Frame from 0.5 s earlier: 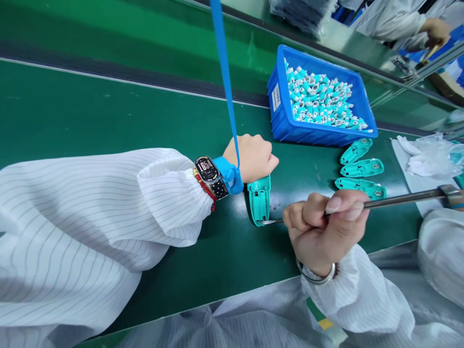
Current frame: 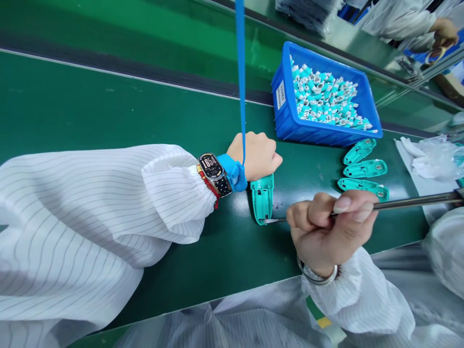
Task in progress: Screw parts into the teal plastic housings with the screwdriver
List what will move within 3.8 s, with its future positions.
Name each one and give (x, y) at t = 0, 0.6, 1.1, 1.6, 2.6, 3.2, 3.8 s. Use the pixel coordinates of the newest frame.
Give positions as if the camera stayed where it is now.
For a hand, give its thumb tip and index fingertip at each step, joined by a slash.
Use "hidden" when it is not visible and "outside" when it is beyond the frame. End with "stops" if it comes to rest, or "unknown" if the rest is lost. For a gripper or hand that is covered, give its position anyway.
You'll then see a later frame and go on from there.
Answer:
metal screwdriver: (381, 205) (336, 174) (304, 95) (314, 96) (339, 227) (316, 204) (394, 160)
teal plastic housing: (262, 195) (259, 192) (259, 193) (260, 189) (250, 249) (276, 202) (321, 154)
small teal and white part: hidden hidden hidden hidden (318, 238) (309, 186) hidden
left hand: (274, 153)/(263, 155) (274, 153)/(262, 158) (289, 165)/(260, 166) (292, 160)/(260, 159) (339, 294)/(329, 227) (253, 208)/(254, 155) (34, 117)/(17, 85)
right hand: (366, 205)/(344, 221) (337, 172)/(318, 182) (294, 106)/(298, 106) (312, 110)/(315, 110) (326, 245)/(313, 233) (313, 186)/(310, 196) (391, 159)/(382, 153)

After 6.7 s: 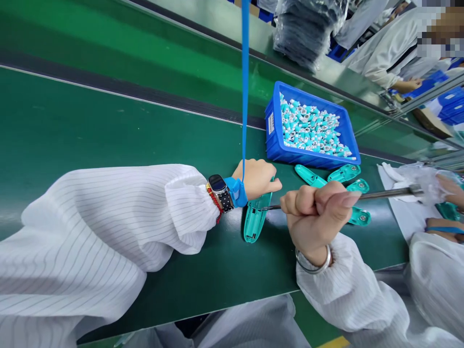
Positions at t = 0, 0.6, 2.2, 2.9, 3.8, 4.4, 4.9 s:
metal screwdriver: (352, 197) (356, 199) (352, 208) (345, 132) (325, 170) (317, 180) (330, 169)
teal plastic housing: (257, 214) (258, 212) (259, 204) (257, 206) (283, 228) (272, 219) (283, 208)
small teal and white part: hidden hidden hidden hidden (293, 188) (284, 204) (295, 187)
left hand: (277, 180)/(265, 183) (278, 179)/(266, 182) (273, 171)/(260, 172) (272, 172)/(260, 175) (304, 214)/(285, 213) (299, 245)/(275, 244) (312, 225)/(289, 230)
right hand: (356, 193)/(324, 214) (371, 191)/(334, 216) (346, 203)/(318, 230) (321, 134)/(311, 148) (305, 196)/(298, 190) (294, 204)/(297, 202) (303, 180)/(308, 185)

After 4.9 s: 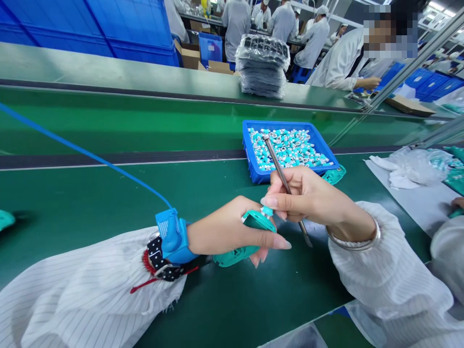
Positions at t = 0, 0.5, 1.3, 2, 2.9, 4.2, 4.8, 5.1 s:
metal screwdriver: (286, 189) (282, 195) (303, 216) (344, 176) (290, 183) (295, 184) (294, 184) (296, 202)
teal plastic housing: (245, 239) (243, 241) (299, 235) (336, 207) stops
teal plastic housing: (5, 220) (5, 220) (5, 220) (132, 234) (248, 239) stops
small teal and white part: (267, 211) (261, 209) (274, 206) (311, 202) hidden hidden hidden hidden
left hand: (291, 247)/(268, 258) (293, 240)/(269, 250) (199, 223)/(201, 210) (161, 202)/(153, 195) (258, 198)/(253, 196) (257, 197)/(253, 201) stops
right hand: (262, 206)/(275, 207) (258, 204)/(271, 205) (291, 222)/(291, 220) (338, 189)/(334, 185) (290, 175)/(280, 207) (287, 180)/(283, 212) (288, 180)/(283, 212) (284, 205)/(281, 228)

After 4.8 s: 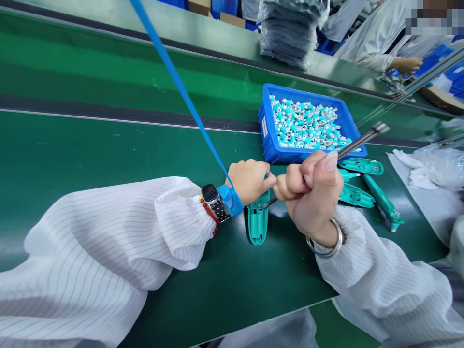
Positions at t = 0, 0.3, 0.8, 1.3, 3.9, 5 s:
metal screwdriver: (337, 157) (340, 177) (330, 195) (323, 199) (312, 193) (338, 201)
teal plastic housing: (258, 216) (258, 216) (259, 214) (258, 215) (307, 212) (325, 211)
teal plastic housing: hidden hidden hidden hidden (163, 190) (288, 206)
left hand: (270, 175)/(263, 178) (270, 177)/(263, 181) (269, 174)/(263, 178) (269, 174)/(264, 179) (201, 158)/(195, 157) (297, 139)/(295, 137)
right hand: (333, 150)/(311, 189) (328, 178)/(308, 204) (322, 191)/(311, 228) (308, 204)/(300, 234) (305, 200)/(313, 203) (324, 196)/(330, 198)

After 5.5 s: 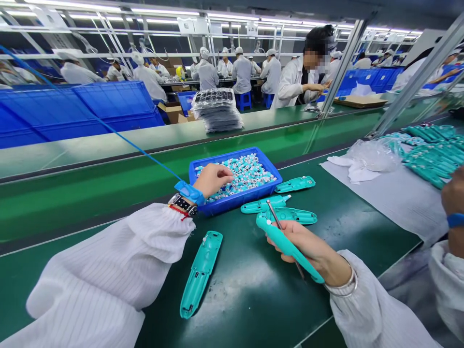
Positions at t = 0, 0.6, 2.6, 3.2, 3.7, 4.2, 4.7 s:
metal screwdriver: (283, 236) (291, 233) (328, 211) (265, 236) (259, 240) (272, 233) (267, 248)
teal plastic housing: (289, 247) (292, 255) (274, 233) stops
left hand: (237, 181)/(234, 181) (256, 227)/(257, 225) (190, 247)/(208, 223) (189, 277)/(214, 247) (193, 288)/(220, 257) (209, 301)/(220, 212) (213, 305)/(226, 216)
right hand: (267, 232)/(271, 235) (273, 240)/(277, 246) (309, 203)/(306, 195) (233, 260)/(235, 250) (239, 286)/(240, 263) (245, 250)/(252, 243) (229, 293)/(263, 286)

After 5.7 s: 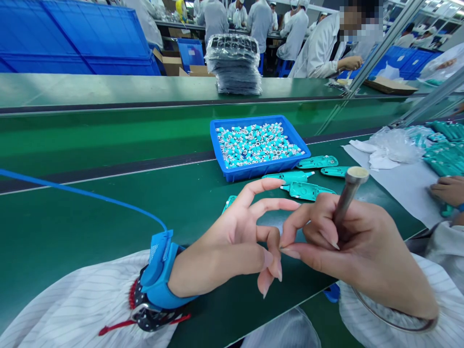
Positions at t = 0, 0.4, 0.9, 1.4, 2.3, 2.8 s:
metal screwdriver: (342, 208) (341, 208) (335, 198) (281, 202) (246, 221) (243, 233)
teal plastic housing: (230, 203) (230, 203) (226, 233) (225, 249) (227, 262) (228, 265)
left hand: (283, 261)/(285, 183) (286, 265)/(287, 188) (232, 201)/(244, 196) (248, 209)/(241, 202) (247, 211)/(240, 215) (249, 212)/(242, 215)
right hand: (288, 249)/(342, 247) (287, 247)/(342, 247) (295, 211)/(329, 219) (293, 181)/(274, 225) (248, 219)/(240, 248) (244, 235)/(239, 259)

